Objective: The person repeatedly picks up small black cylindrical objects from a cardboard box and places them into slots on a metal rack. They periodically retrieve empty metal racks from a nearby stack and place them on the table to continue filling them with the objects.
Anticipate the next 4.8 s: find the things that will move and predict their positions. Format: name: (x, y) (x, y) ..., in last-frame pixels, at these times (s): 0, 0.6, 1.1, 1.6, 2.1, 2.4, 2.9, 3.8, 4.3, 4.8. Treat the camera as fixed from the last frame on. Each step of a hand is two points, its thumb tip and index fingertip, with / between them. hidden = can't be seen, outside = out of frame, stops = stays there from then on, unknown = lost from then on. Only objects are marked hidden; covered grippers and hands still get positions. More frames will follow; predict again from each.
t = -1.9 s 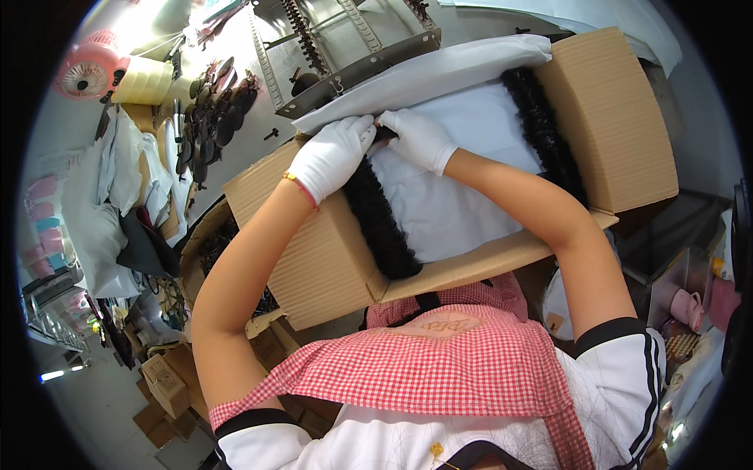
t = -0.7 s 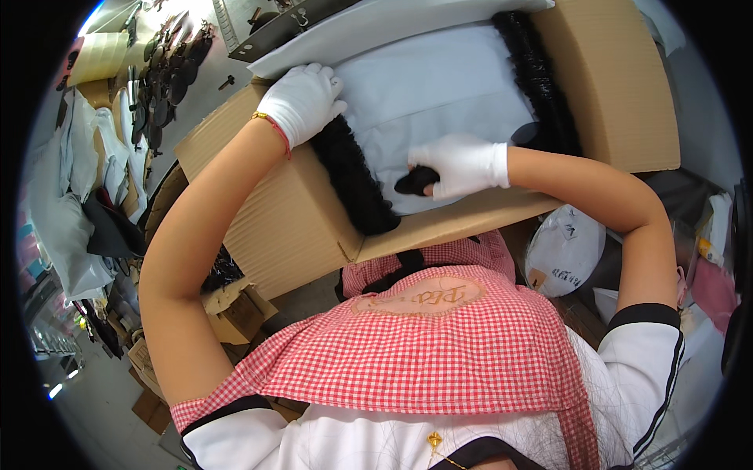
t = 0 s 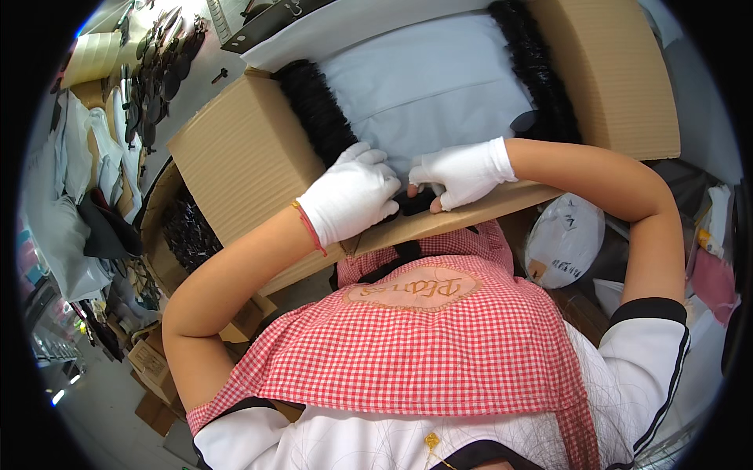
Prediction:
empty slotted metal rack: (265, 12) (265, 12) outside hidden hidden hidden (113, 237) (184, 249) (183, 148) (494, 132)
thin metal rod: hidden hidden hidden hidden hidden (110, 88) (181, 74) outside (656, 46) hidden
left hand: (386, 205)/(388, 187) (394, 196)/(401, 168) (237, 55)/(215, 40) (281, 33)/(267, 12) unknown
right hand: (437, 206)/(420, 192) (379, 39)/(370, 19) outside unknown

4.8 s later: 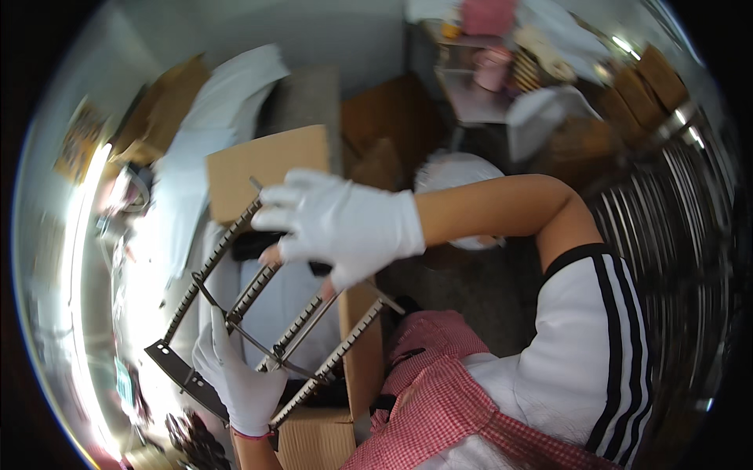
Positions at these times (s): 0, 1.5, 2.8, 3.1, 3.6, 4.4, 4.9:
empty slotted metal rack: (271, 323) (517, 339) hidden hidden hidden hidden hidden
tall metal rack trolley: (659, 258) (659, 258) (655, 296) (651, 294) (645, 302) (601, 262) (624, 282)
left hand: (268, 362)/(217, 312) (479, 403)/(476, 389) (600, 121)/(593, 109) (602, 119)/(593, 124) (594, 145)/(587, 153) (548, 282)/(549, 277) (585, 184)/(582, 159)
right hand: (321, 274)/(272, 252) (523, 347)/(529, 340) (679, 388)/(675, 395) (677, 390)/(675, 398) (675, 393)/(672, 403) (569, 321)/(586, 320) (591, 414)/(593, 421)

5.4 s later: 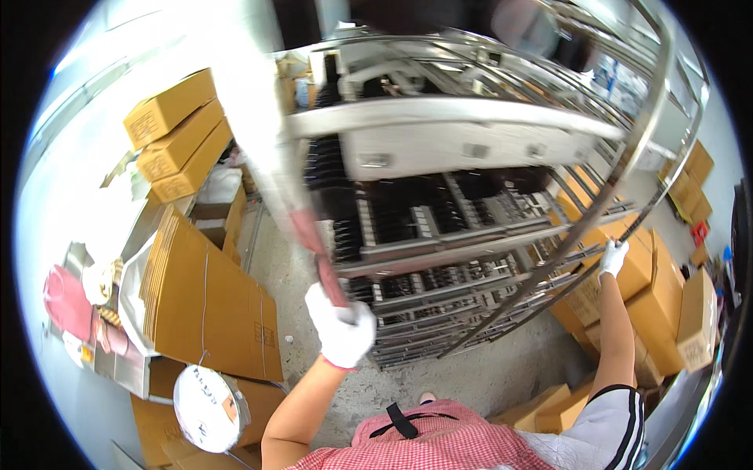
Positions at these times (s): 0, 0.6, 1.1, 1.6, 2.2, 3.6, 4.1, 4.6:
tall metal rack trolley: (453, 211) (469, 174) (455, 187) (435, 232) (428, 220) (472, 178) (430, 155) (404, 168)
left hand: (354, 303)/(332, 280) (368, 252)/(367, 224) (338, 128)/(334, 126) (358, 117)/(364, 113) (284, 180)/(287, 177) (244, 173)/(248, 166) (216, 193)/(226, 186) (226, 225)/(230, 225)
right hand: (612, 237)/(617, 239) (513, 336)/(530, 316) (534, 326)/(540, 325) (561, 325)/(561, 326) (571, 362)/(569, 360) (495, 385)/(507, 371) (556, 326)/(558, 312) (569, 269)/(567, 269)

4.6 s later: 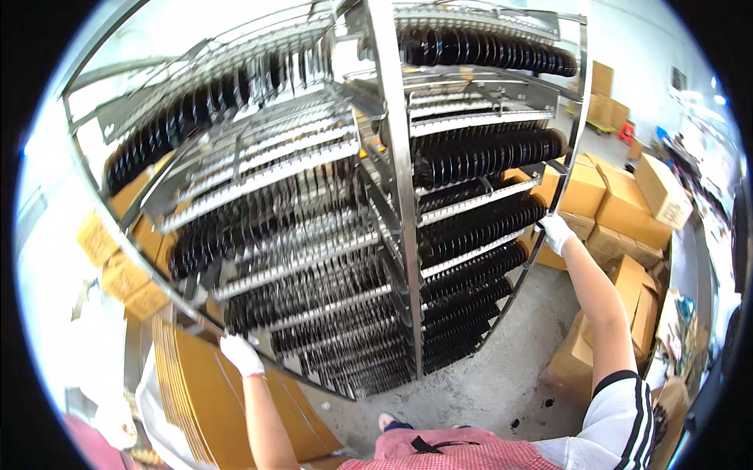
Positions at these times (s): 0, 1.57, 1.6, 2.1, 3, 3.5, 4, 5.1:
tall metal rack trolley: (365, 211) (338, 243) (338, 244) (357, 253) outside outside hidden hidden
metal rack loaded with dark lenses: hidden (213, 65) (204, 60) (347, 3) hidden hidden hidden hidden
left hand: (233, 327)/(237, 326) (291, 416)/(281, 416) (291, 417)/(281, 416) (280, 415)/(275, 417) unknown
right hand: (536, 216)/(535, 218) outside/(189, 1) outside unknown

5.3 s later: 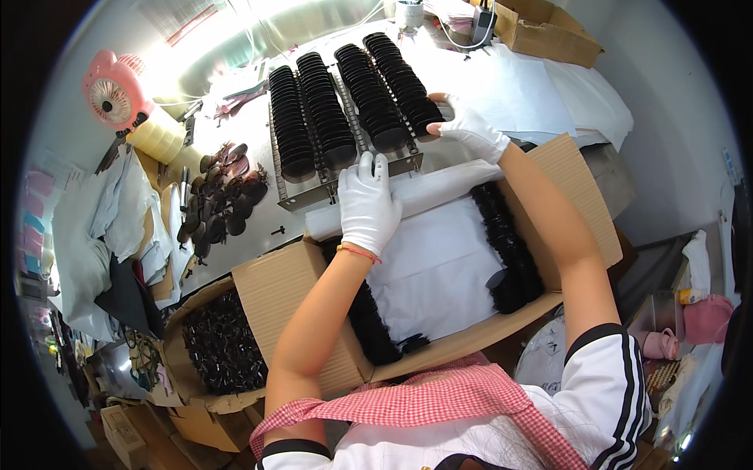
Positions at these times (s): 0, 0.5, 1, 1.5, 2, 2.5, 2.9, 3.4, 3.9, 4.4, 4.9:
thick stack of dark lenses: (426, 121) (407, 133) (412, 175) (393, 194) (380, 183) (396, 175) (388, 186) (397, 178) (401, 180) (392, 200) (399, 184)
left hand: (393, 190)/(378, 158) (387, 197)/(378, 163) (377, 177)/(386, 162) (307, 185)/(336, 180) (395, 178)/(388, 176) (398, 181)/(396, 168) (371, 162)/(387, 154) (402, 177)/(395, 165) (406, 184)/(403, 172) (383, 171)/(385, 169) (406, 186)/(403, 176)
right hand: (429, 130)/(427, 102) (415, 141)/(400, 115) (417, 183)/(398, 158) (394, 206)/(366, 176) (414, 104)/(416, 77) (402, 120)/(389, 96) (398, 150)/(379, 123) (390, 90)/(383, 69) (384, 87)/(370, 74) (393, 105)/(392, 82) (378, 79)/(370, 62)

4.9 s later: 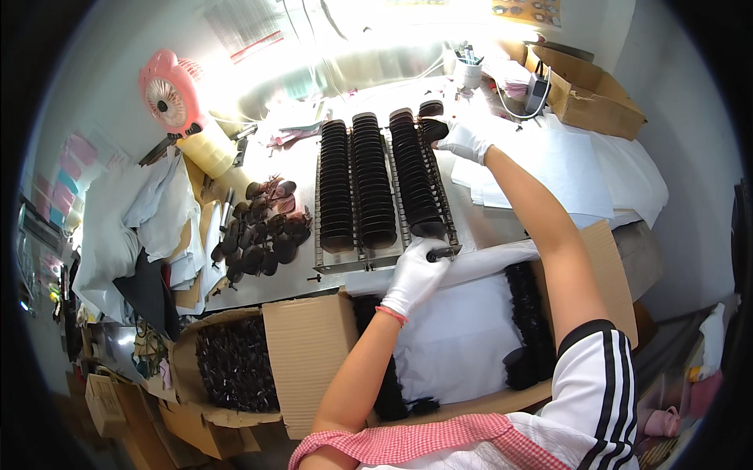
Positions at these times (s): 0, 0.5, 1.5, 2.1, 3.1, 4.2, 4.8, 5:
thick stack of dark lenses: (439, 254) (438, 251) (298, 248) (403, 303) (453, 300) (521, 356) (488, 366) (488, 366)
left hand: (445, 258)/(444, 247) (443, 258)/(446, 246) (304, 236)/(296, 222) (360, 275)/(398, 271) (431, 275)/(451, 266) (495, 361)/(508, 323) (320, 247)/(308, 238) (322, 244)/(320, 232)
right hand: (433, 144)/(426, 126) (430, 123)/(422, 110) (350, 240)/(329, 219) (429, 115)/(434, 98) (446, 305)/(437, 267) outside/(451, 463) (414, 276)/(416, 234) (373, 228)/(387, 193)

